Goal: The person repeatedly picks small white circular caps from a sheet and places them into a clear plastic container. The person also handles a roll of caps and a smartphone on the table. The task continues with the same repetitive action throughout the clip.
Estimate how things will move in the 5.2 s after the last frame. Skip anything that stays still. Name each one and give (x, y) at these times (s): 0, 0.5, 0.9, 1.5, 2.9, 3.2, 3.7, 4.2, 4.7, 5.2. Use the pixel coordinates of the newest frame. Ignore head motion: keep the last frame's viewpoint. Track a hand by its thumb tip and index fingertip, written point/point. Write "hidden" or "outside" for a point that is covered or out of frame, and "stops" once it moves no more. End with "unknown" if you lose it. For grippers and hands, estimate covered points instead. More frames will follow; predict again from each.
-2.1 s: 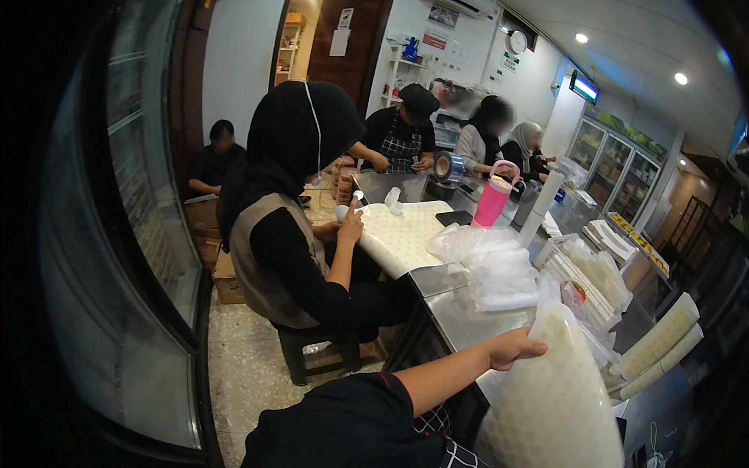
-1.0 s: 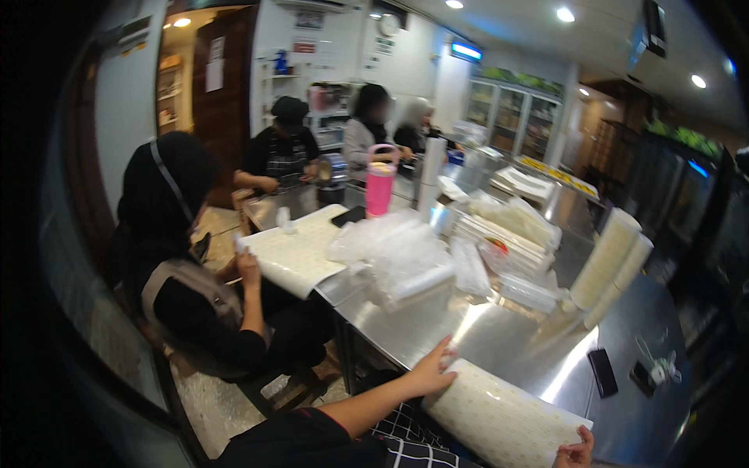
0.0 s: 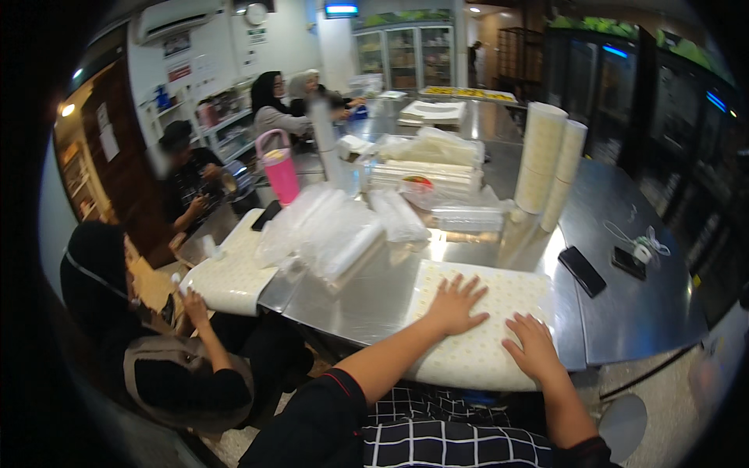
sheet of round stickers: (482, 325) (492, 308) (487, 315) stops
black smartphone: (582, 270) (582, 270) (576, 263) (523, 257) (513, 273) stops
long stack of clear lidded cups: (466, 219) (466, 219) (466, 219) (466, 219) (470, 229) (458, 229) (447, 236) (452, 240) (452, 233) (452, 233)
short stack of clear lidded cups: hidden hidden hidden hidden hidden hidden hidden hidden (469, 346) (466, 378)
left hand: (485, 317)/(484, 288) (463, 282)/(468, 258) (464, 290)/(461, 263) (471, 291)/(463, 263) (479, 298)/(467, 273) (476, 295)/(464, 277) (472, 297)/(457, 293) (449, 305)/(442, 303) (482, 361)/(480, 339) (481, 389)/(482, 364)
right hand: (504, 345)/(509, 324) (503, 302)/(511, 282) (568, 285)/(590, 261) (523, 279)/(530, 245) (491, 232)/(492, 220) (479, 238)/(487, 225) (464, 248)/(470, 238) (469, 251)/(476, 235) (495, 316)/(462, 333) (463, 390)/(468, 358)

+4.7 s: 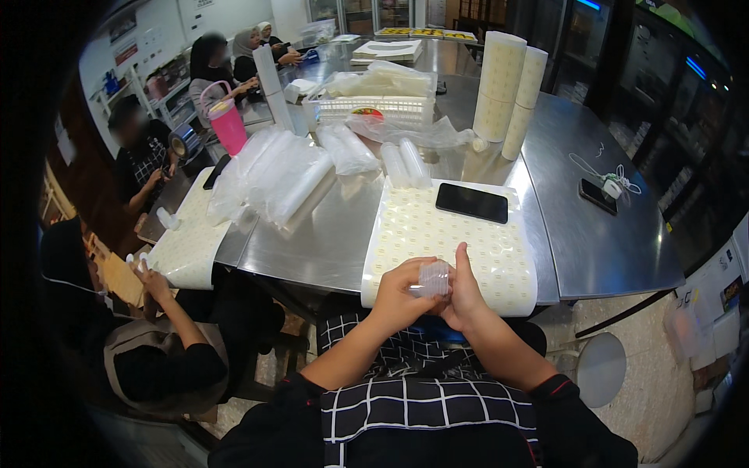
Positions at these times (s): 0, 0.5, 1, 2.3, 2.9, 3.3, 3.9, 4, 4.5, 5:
short stack of clear lidded cups: (431, 280) (430, 315) (462, 310) (359, 302) (410, 250) (408, 254) (408, 258) (408, 257) (407, 255) (437, 309)
left hand: (446, 296)/(442, 271) (448, 327)/(446, 299) (457, 326)/(462, 316) (380, 302)/(385, 292) (428, 264)/(428, 256) (428, 266)/(425, 258) (429, 270)/(426, 262) (429, 269)/(425, 262) (428, 268)/(426, 260) (457, 333)/(460, 319)
right hand: (456, 246)/(422, 266) (430, 329)/(430, 293) (447, 329)/(450, 308) (474, 331)/(477, 311) (489, 292)/(489, 276) (489, 322)/(495, 308) (491, 316)/(494, 310) (493, 314)/(494, 310) (495, 318)/(497, 309) (489, 338)/(481, 295)

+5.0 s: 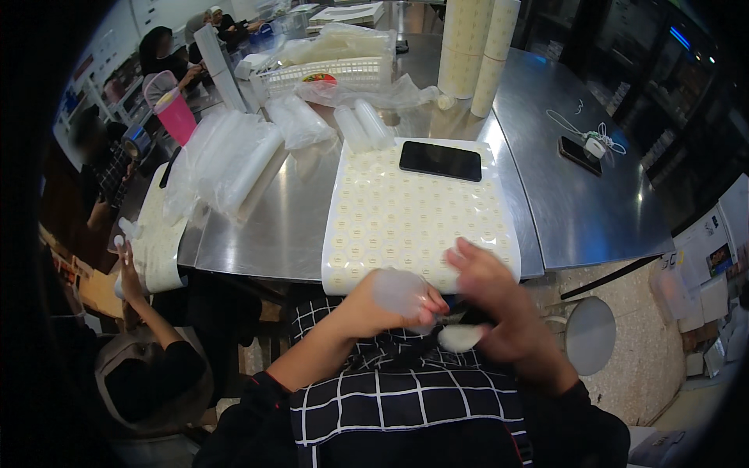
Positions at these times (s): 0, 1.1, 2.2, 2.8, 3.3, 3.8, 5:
short stack of clear lidded cups: (403, 296) (368, 328) (405, 315) (365, 246) (360, 251) (377, 296) (374, 312)
round cream sticker: (459, 338) (410, 365) hidden (396, 248) (389, 260) (414, 306) hidden
round cream sticker: hidden hidden hidden hidden hidden (467, 293) (416, 331)
left hand: (427, 322)/(431, 304) (373, 379)/(399, 341) (426, 345)/(435, 307) (381, 258)/(378, 236) (368, 264)/(374, 244) (392, 319)/(401, 284) (393, 348)/(408, 308)
right hand: (463, 334)/(449, 284) (421, 374)/(415, 376) (416, 369)/(396, 307) (441, 301)/(444, 288) (440, 298)/(444, 290) (465, 301)/(467, 292) (441, 405)/(399, 354)

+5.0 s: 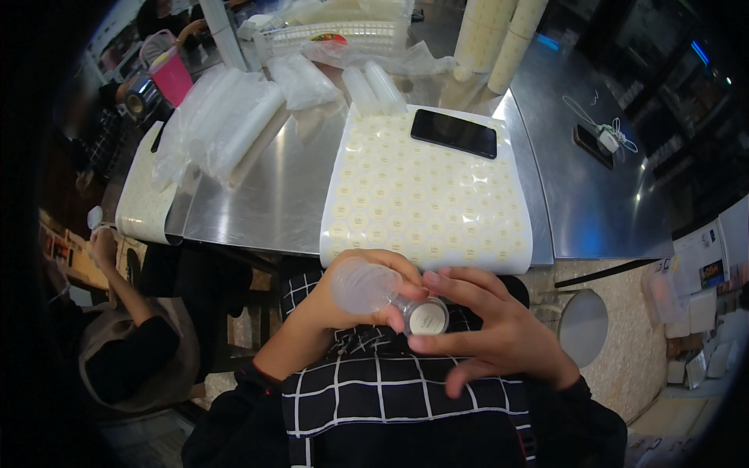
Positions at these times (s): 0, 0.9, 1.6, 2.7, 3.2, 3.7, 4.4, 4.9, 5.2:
short stack of clear lidded cups: (382, 296) (363, 214) (363, 218) (397, 345) (382, 323) (389, 303) (365, 210) stops
round cream sticker: (428, 319) (393, 216) (392, 222) hidden hidden hidden hidden hidden hidden
round cream sticker: hidden hidden hidden (437, 348) (425, 330) (417, 314) (387, 207) stops
left hand: (402, 338)/(420, 293) (379, 226)/(377, 203) (377, 233)/(377, 207) (411, 367)/(433, 320) (405, 356)/(420, 305) (402, 339)/(414, 294) (382, 223)/(374, 198) stops
right hand: (450, 401)/(409, 345) (412, 280)/(416, 267) (418, 270)/(419, 268) (443, 357)/(440, 357) (438, 369)/(420, 329) (409, 352)/(399, 306) (379, 274)/(376, 258) (381, 269)/(379, 262) (393, 262)/(392, 255)

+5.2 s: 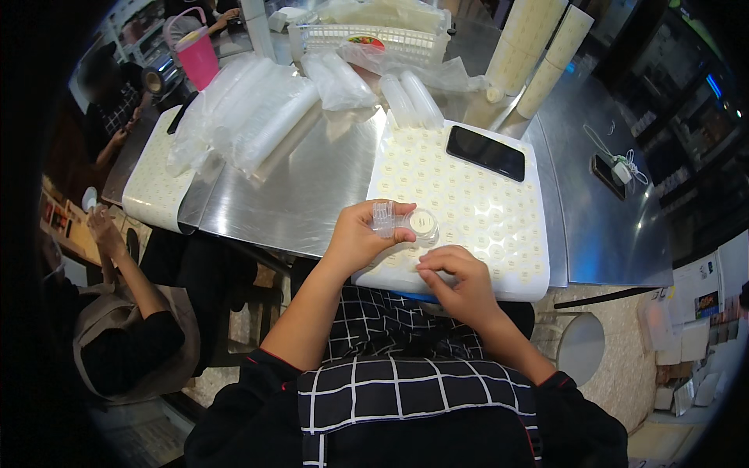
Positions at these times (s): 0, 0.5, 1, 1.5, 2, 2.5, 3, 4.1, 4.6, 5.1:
short stack of clear lidded cups: (399, 220) (420, 335) (422, 344) (406, 310) (355, 215) (380, 205) (383, 208) (418, 350) (410, 311) (421, 307)
round cream sticker: hidden (458, 345) (452, 342) (440, 319) (388, 214) (402, 201) (406, 205) hidden hidden hidden
round cream sticker: hidden hidden hidden hidden hidden hidden hidden (449, 350) (439, 321) (448, 321)
left hand: (415, 241)/(410, 213) (423, 363)/(445, 313) (432, 366)/(452, 318) (420, 346)/(435, 300) (383, 243)/(379, 209) (397, 218)/(390, 193) (401, 220)/(394, 194) (430, 374)/(457, 325) (426, 352)/(440, 303) (429, 350)/(442, 301)
right hand: (423, 275)/(423, 269) (467, 355)/(458, 354) (455, 354)/(448, 348) (444, 397)/(418, 336) (410, 297)/(412, 276) (372, 281)/(372, 268) (373, 278)/(370, 271) (459, 357)/(449, 364) (456, 351)/(438, 326) (437, 353)/(429, 318)

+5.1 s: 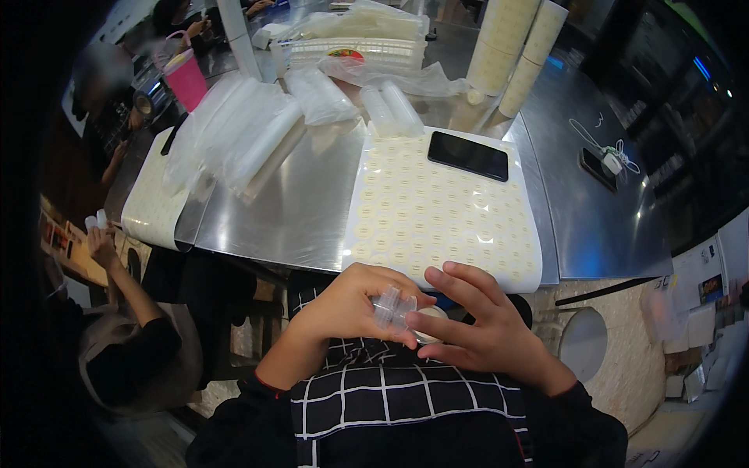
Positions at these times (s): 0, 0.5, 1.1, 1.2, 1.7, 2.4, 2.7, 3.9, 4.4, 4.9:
short stack of clear lidded cups: (403, 311) (403, 235) (393, 254) (393, 254) (395, 254) (439, 356) (437, 352) (434, 316) (412, 272) (401, 253)
round cream sticker: (429, 324) (422, 238) (410, 257) (410, 256) (413, 258) hidden hidden hidden hidden hidden
round cream sticker: hidden hidden hidden hidden (522, 274) (461, 359) (463, 343) (454, 329) (429, 278) (414, 259)
left hand: (413, 354)/(424, 305) (417, 263)/(413, 228) (403, 278)/(400, 240) (402, 278)/(399, 241) (405, 282)/(405, 245) (436, 365)/(472, 334) (439, 364)/(466, 330) (436, 358)/(446, 317) (420, 306)/(427, 263) (407, 284)/(412, 247)
right hand: (421, 355)/(408, 322) (506, 287)/(509, 272) (502, 291)/(508, 289) (502, 292)/(507, 289) (523, 274)/(524, 268) (468, 368)/(466, 368) (471, 362)/(461, 348) (441, 359)/(439, 320) (484, 303)/(489, 283) (471, 293)/(478, 288)

